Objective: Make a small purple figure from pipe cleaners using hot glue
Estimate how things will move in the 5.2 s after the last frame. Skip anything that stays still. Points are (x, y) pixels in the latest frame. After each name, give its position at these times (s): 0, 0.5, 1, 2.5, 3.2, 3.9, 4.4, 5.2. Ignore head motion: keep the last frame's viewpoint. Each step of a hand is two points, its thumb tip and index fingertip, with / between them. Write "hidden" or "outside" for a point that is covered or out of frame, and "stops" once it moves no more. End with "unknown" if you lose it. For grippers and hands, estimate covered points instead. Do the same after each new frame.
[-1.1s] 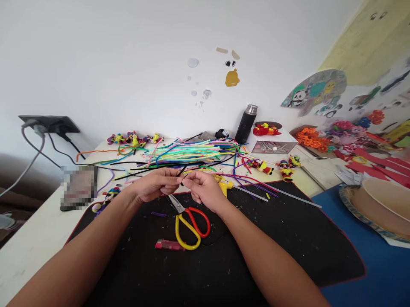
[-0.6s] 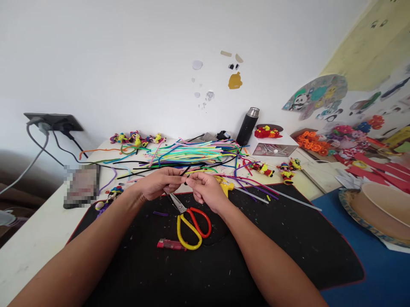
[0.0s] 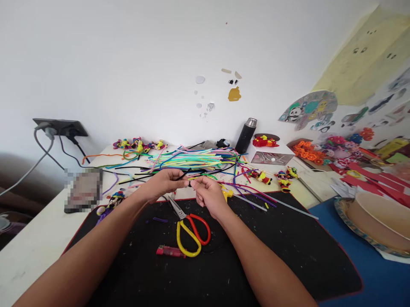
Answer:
short black pipe cleaner: (185, 174) (184, 172) (178, 171) (184, 175) (183, 177) (177, 171) (180, 173) (175, 164)
small black pipe cleaner coil: (190, 183) (187, 184) (190, 192) stops
left hand: (192, 185)/(182, 184) (191, 180)/(178, 184) (187, 180)/(170, 181) (184, 179)/(183, 187) (181, 177)/(179, 182) (185, 177)/(185, 180) (186, 176)/(187, 179) (188, 167)/(185, 170)
right hand: (190, 181)/(193, 185) (190, 182)/(192, 187) (192, 190)/(192, 191) (186, 171)/(188, 174) (188, 179)/(188, 181) (188, 180)/(188, 182) (188, 181)/(187, 183) (192, 173)/(192, 175)

